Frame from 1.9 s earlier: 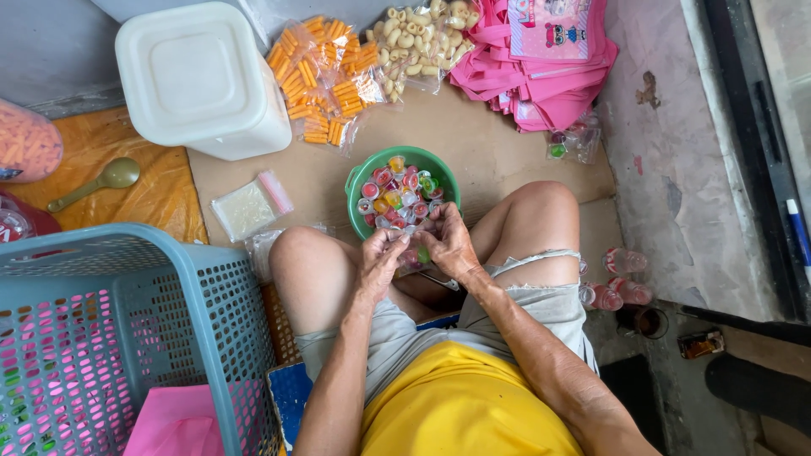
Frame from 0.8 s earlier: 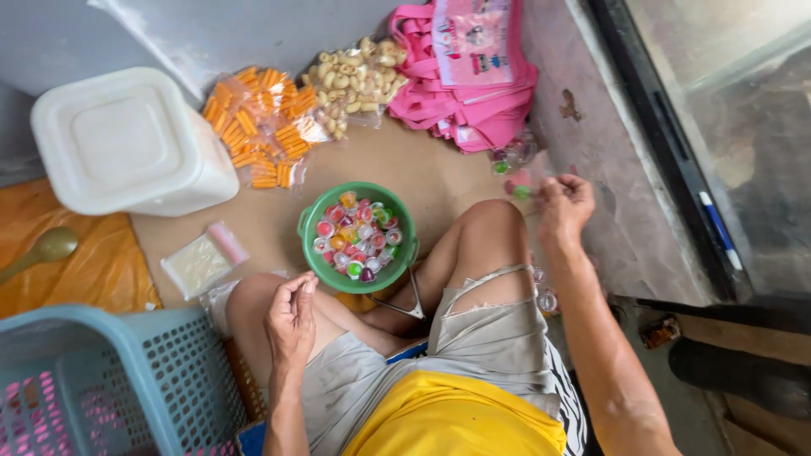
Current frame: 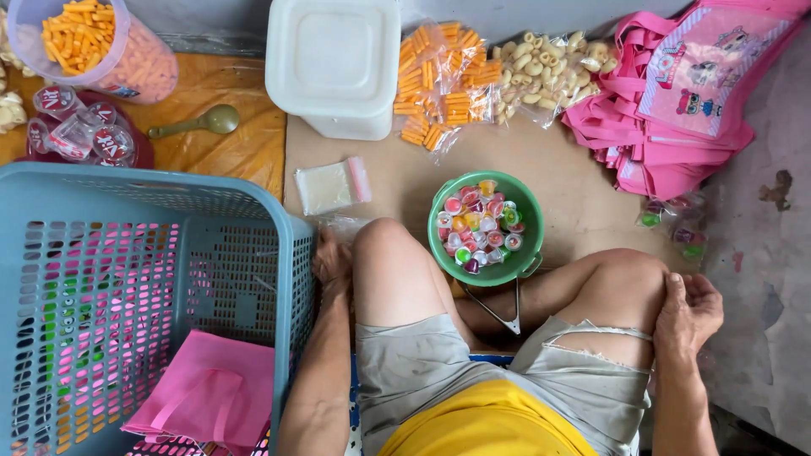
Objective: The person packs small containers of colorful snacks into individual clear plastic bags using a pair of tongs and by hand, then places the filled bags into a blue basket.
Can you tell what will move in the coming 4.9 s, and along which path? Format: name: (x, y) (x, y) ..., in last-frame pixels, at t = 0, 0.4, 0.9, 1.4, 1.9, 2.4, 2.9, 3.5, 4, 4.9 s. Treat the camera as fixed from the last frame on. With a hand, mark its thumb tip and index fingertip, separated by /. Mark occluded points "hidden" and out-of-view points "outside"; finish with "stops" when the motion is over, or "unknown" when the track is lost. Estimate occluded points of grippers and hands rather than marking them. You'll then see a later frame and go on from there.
clear plastic zip bag: hidden (336, 239) (393, 253) (469, 290) (452, 241) (458, 242) (461, 250) (433, 240) (428, 233) (433, 234)
orange jelly cup: hidden hidden hidden hidden hidden (506, 235) (496, 261) (448, 234) (440, 227) (448, 227)
left hand: (340, 241)/(329, 232) (316, 238)/(328, 239) (365, 275)/(369, 267) (486, 299)/(479, 282) (473, 248)/(455, 242) (481, 250)/(457, 237) (485, 250)/(468, 242) (463, 237)/(440, 220) (456, 235)/(427, 222) (461, 235)/(437, 219)
right hand: (676, 274)/(692, 277) (672, 269)/(687, 273) (522, 274)/(533, 250) (495, 295)/(505, 286) (468, 228)/(464, 206) (501, 242)/(513, 227) (499, 266)/(503, 257) (487, 219)/(488, 215) (470, 215)/(474, 205) (480, 236)/(480, 232)

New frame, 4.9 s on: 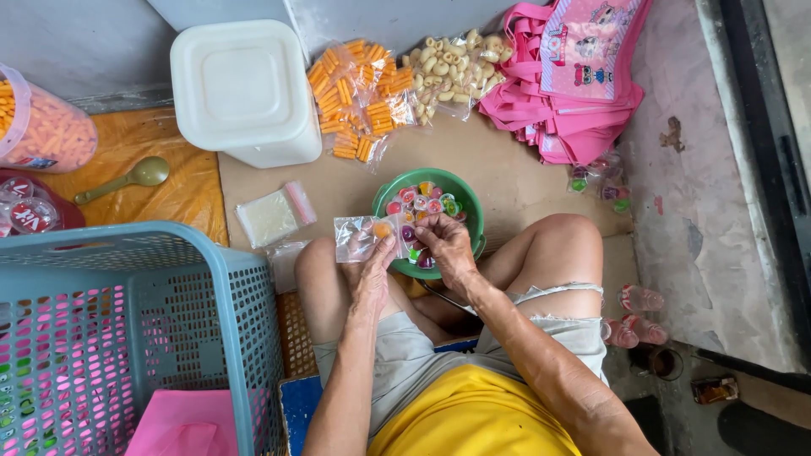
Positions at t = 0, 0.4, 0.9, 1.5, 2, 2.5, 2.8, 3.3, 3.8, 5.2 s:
orange jelly cup: (381, 229) (363, 230) (360, 232) (363, 227) (359, 229) (361, 231) (363, 227) (361, 231) (359, 233) (365, 235)
purple jelly cup: (408, 233) (382, 237) hidden hidden hidden hidden hidden (388, 248) hidden (380, 250)
red jelly cup: hidden hidden hidden hidden hidden hidden (445, 231) (421, 246) (396, 245) hidden
left hand: (394, 234)/(371, 224) (391, 233)/(370, 227) (382, 233)/(377, 228) (372, 227)/(370, 221) (389, 238)/(376, 226) (391, 237)/(379, 225) (393, 232)/(380, 218) (372, 228)/(370, 218) (363, 225)/(368, 218) (371, 231)/(369, 224)
right hand: (415, 232)/(414, 228) (401, 246)/(393, 243) (437, 232)/(427, 224) (434, 233)/(432, 221) (431, 228)/(426, 221) (436, 228)/(444, 216) (441, 226)/(448, 227) (415, 245)/(424, 241) (397, 248)/(406, 230) (407, 241)/(399, 243)

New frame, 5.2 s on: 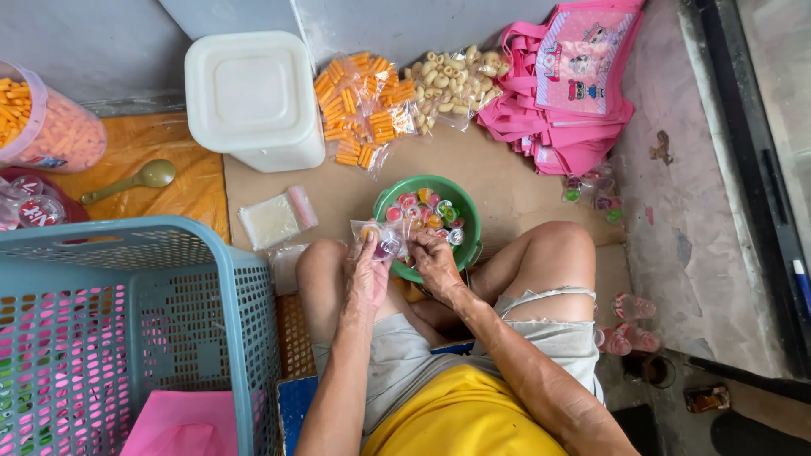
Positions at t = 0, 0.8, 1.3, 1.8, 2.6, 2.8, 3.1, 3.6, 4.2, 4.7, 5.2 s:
clear plastic zip bag: (381, 239) (415, 266) (414, 267) (415, 268) (417, 276) (419, 277) (421, 278) (423, 272) (422, 268) (423, 261) (418, 268)
orange jelly cup: (367, 234) (413, 279) (412, 280) (415, 281) (416, 285) (416, 289) (419, 290) hidden hidden hidden hidden
purple jelly cup: (381, 250) (427, 273) (427, 274) (430, 275) hidden hidden hidden hidden hidden hidden hidden
left hand: (373, 230)/(372, 224) (418, 248)/(423, 256) (414, 244)/(420, 254) (420, 245)/(426, 256) (424, 253)/(426, 264) (426, 254)/(426, 266) (428, 256)/(426, 270) (428, 261)/(428, 259) (430, 257)/(414, 245) (411, 251)/(394, 242) (411, 249)/(402, 245)
right hand: (407, 241)/(400, 243) (440, 253)/(451, 236) (445, 247)/(456, 237) (441, 248)/(454, 239) (436, 251)/(450, 238) (435, 253)/(447, 237) (435, 254)/(448, 240) (433, 266)/(448, 247) (437, 259)/(451, 244) (444, 254)/(461, 241) (447, 269)/(448, 234)

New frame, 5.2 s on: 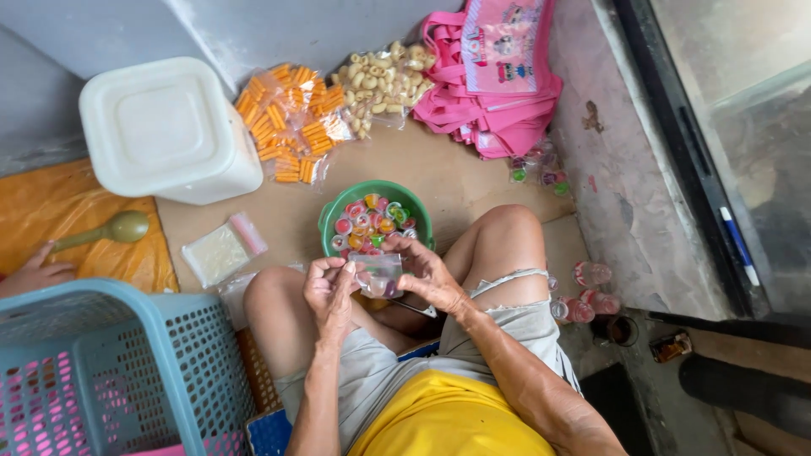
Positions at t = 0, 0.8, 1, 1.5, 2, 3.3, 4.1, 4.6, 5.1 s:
clear plastic zip bag: (376, 275) (549, 164) stops
clear plastic zip bag: hidden hidden hidden (243, 292) (228, 293) (335, 281) (319, 256) (317, 258) (312, 261)
purple jelly cup: hidden (380, 274) (380, 274) (380, 274) (380, 274) hidden (380, 262) (334, 266) (321, 260)
left hand: (352, 264)/(343, 262) (241, 310)/(232, 300) (256, 320)/(241, 318) (246, 305)/(221, 298) (240, 322)/(212, 304) (353, 284)/(334, 265) (330, 243)/(329, 249) (341, 252)/(327, 250) (334, 250)/(322, 245)
right hand: (389, 279)/(387, 242) (560, 185)/(555, 197) (530, 204)/(536, 205) (525, 202)/(532, 204) (523, 202)/(532, 204) (364, 287)/(366, 269) (373, 275)/(382, 260) (346, 268)/(342, 263) (366, 277)/(365, 267)

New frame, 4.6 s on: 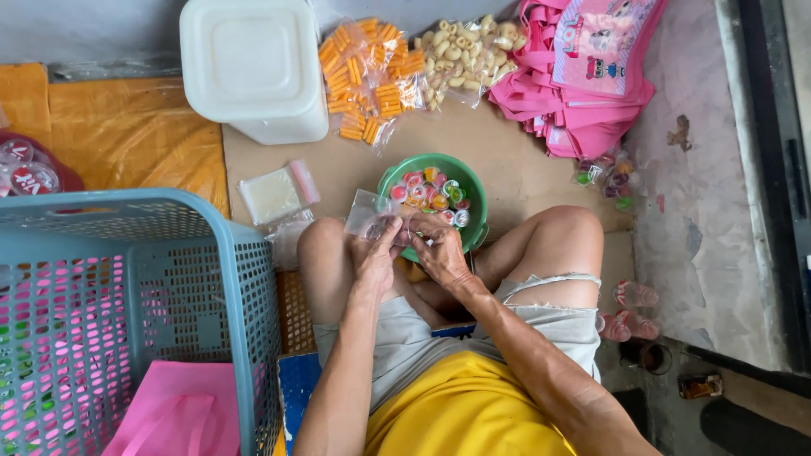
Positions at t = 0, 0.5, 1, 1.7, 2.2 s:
purple jelly cup: (397, 231) (386, 222) (389, 221) (392, 214) (382, 209)
green jelly cup: (416, 237) (416, 232) (416, 226) (401, 232) (384, 226)
left hand: (404, 218)/(388, 214) (401, 214)/(387, 208) (402, 216)/(390, 206) (387, 214)/(386, 205) (392, 215)/(383, 204)
right hand: (407, 235)/(404, 229) (412, 249)/(413, 239) (415, 233)/(424, 217) (412, 235)/(411, 232) (446, 210)/(443, 200)

